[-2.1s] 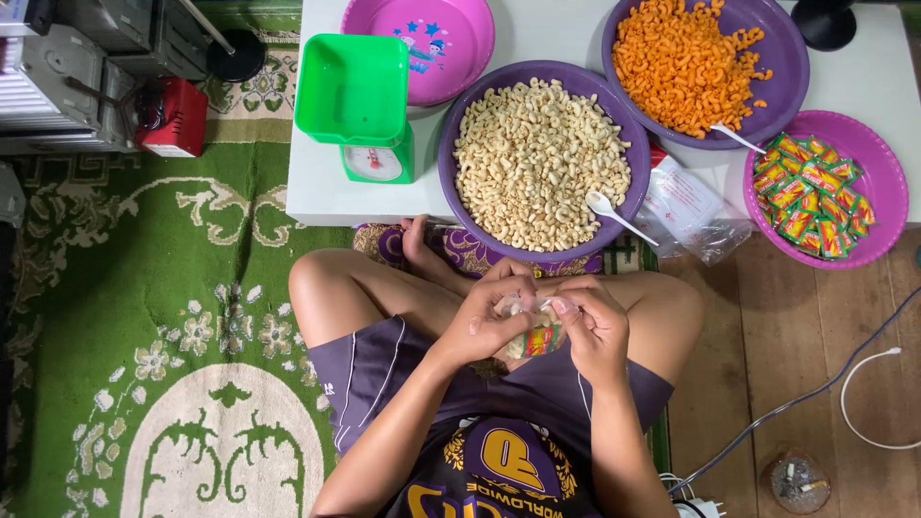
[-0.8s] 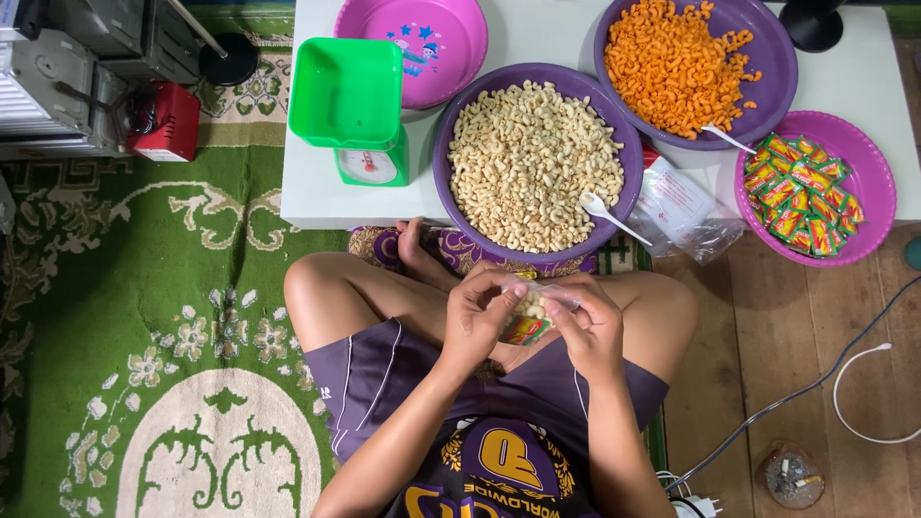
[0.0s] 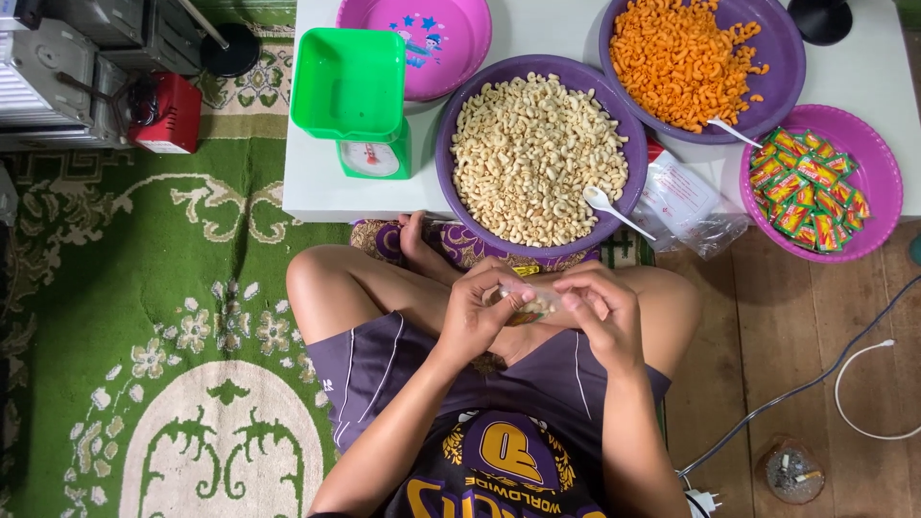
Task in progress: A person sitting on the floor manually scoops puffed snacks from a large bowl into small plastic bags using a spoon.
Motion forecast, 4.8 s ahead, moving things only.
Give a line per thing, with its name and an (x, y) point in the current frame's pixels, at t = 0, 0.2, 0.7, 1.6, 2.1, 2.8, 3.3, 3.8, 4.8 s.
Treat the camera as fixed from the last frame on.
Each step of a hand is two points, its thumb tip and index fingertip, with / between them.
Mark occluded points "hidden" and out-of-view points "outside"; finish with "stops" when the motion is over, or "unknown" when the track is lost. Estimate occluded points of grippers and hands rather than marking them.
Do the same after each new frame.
small clear plastic snack bag: (530, 302) (530, 303) (531, 274) (534, 248) (543, 243) stops
white plastic spoon: (616, 213) (616, 213) (616, 213) (616, 213) (616, 213) (613, 243) (611, 237) (625, 241) (632, 235)
left hand: (535, 295)/(531, 293) (535, 297)/(529, 295) (545, 292)/(529, 267) (526, 275)/(525, 241) (528, 253)/(525, 246) (534, 251)/(530, 242) (532, 254)/(528, 244) (531, 250)/(528, 242) (529, 248)/(525, 237)
right hand: (563, 296)/(552, 290) (550, 295)/(549, 302) (555, 270)/(551, 279) (559, 239)/(552, 240) (564, 233)/(556, 232) (628, 261)/(633, 259) (647, 255)/(641, 248) (673, 248)/(662, 242) (679, 253)/(660, 251)

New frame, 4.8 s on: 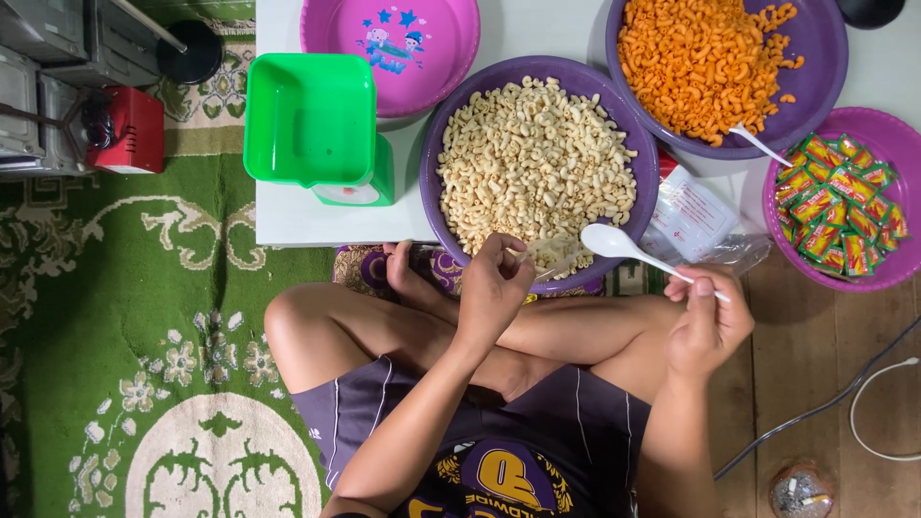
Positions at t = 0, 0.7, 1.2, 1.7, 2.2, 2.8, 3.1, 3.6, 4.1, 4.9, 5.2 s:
white plastic spoon: (646, 258) (621, 242) (609, 235) (605, 233) (634, 234) (600, 250) (588, 265) (631, 255) (625, 247) (639, 247) (626, 260)
right hand: (701, 277)/(679, 270) (654, 252)/(641, 244) (642, 249)/(630, 241) (648, 250)/(634, 241) (686, 247)/(672, 236) (658, 264)/(638, 253) (635, 288)/(613, 275) (679, 278)/(663, 264) (654, 255)/(643, 250) (685, 259)/(669, 250) (676, 278)/(656, 268)

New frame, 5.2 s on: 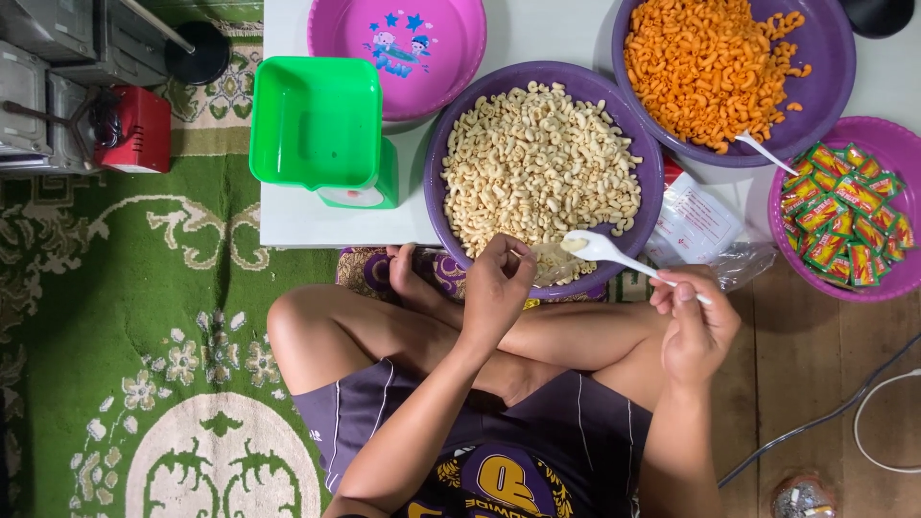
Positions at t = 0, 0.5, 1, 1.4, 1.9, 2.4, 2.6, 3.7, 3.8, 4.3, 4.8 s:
small clear plastic snack bag: (551, 263) (553, 260) (551, 259) (543, 266) (539, 316) (536, 344) (533, 340) (539, 347) (537, 347) (538, 318) (539, 291)
white plastic spoon: (630, 263) (638, 244) (618, 246) stops
left hand: (526, 262)/(530, 259) (528, 265)/(529, 258) (526, 264)/(526, 259) (517, 273)/(518, 263) (543, 319)/(537, 303) (550, 344)/(538, 332) (535, 331)/(526, 329) (529, 324)/(526, 319) (522, 319)/(522, 317) (524, 303)/(510, 301) (543, 299)/(521, 281)
right hand: (680, 283)/(660, 272) (664, 268)/(660, 253) (616, 266)/(637, 240) (571, 261)/(562, 264) (574, 298)/(561, 305) (574, 318)/(560, 326) (570, 331)/(556, 323) (575, 321)/(562, 331) (573, 322)/(560, 328) (567, 312)/(557, 310) (563, 286)/(555, 283)

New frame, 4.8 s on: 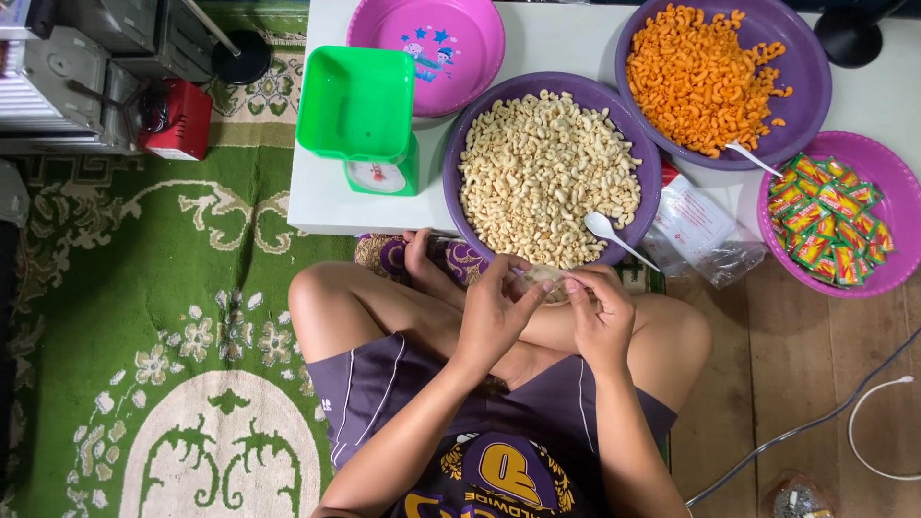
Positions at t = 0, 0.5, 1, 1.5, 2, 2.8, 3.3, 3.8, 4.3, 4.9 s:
small clear plastic snack bag: (545, 282) (542, 280) (540, 279) (538, 283) (538, 282) (552, 269) stops
left hand: (549, 289)/(529, 274) (532, 283)/(531, 277) (531, 293)/(524, 269) (511, 276)/(508, 273) (523, 291)/(506, 266) (535, 283)/(526, 268) (528, 274)/(520, 262) stops
right hand: (567, 277)/(560, 275) (563, 276)/(553, 272) (564, 276)/(555, 271) (557, 282)/(548, 277) (558, 280)/(550, 274) (556, 272)/(561, 245) (643, 270)/(672, 256) (633, 265)/(632, 255) (637, 262)/(628, 256) (657, 273)/(650, 264)

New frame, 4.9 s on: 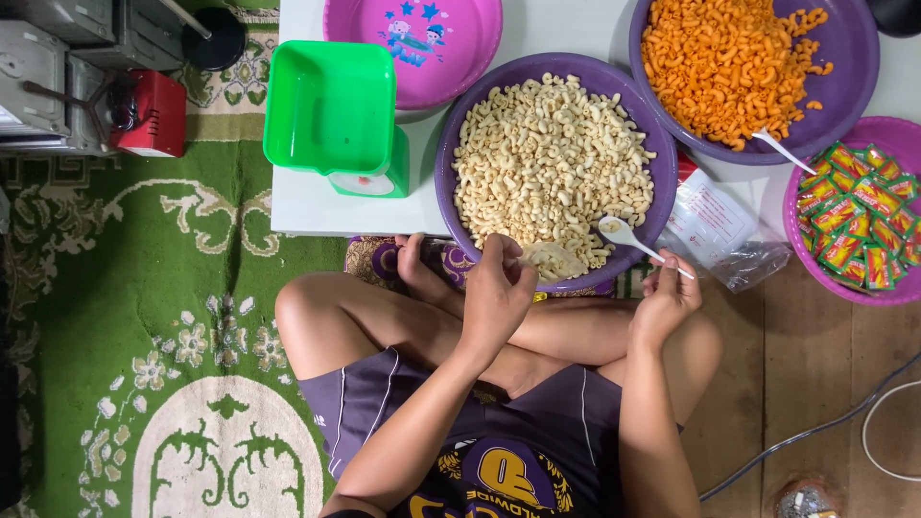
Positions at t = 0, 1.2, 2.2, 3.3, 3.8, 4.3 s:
white plastic spoon: (640, 246) (593, 278) (658, 254) (644, 245) (639, 236) (630, 233)
right hand: (672, 261)/(664, 251) (615, 297)/(599, 289) (683, 261)/(672, 254) (671, 256)/(662, 247) (658, 249)/(651, 240) (643, 247)/(636, 237)

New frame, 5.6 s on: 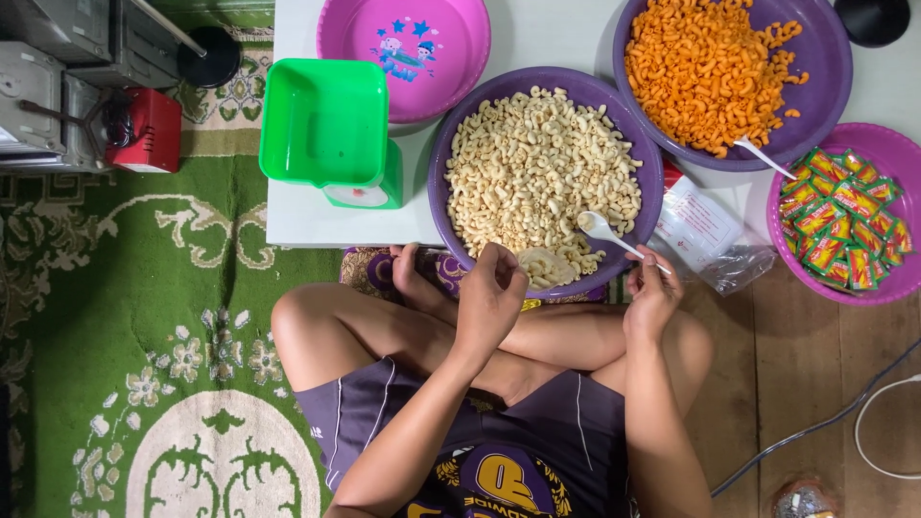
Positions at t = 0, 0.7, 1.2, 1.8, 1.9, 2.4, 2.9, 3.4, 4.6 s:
white plastic spoon: (622, 243) (625, 263) (602, 272) (589, 277) (582, 279) (657, 265) (604, 254) (613, 247) (623, 254)
right hand: (650, 256)/(643, 246) (670, 271)/(654, 260) (640, 290)/(620, 277) (621, 292)/(600, 284) (613, 290)/(595, 286) (690, 268)/(677, 266) (616, 262)/(607, 253) (631, 264)/(624, 252) (659, 266)/(649, 254)

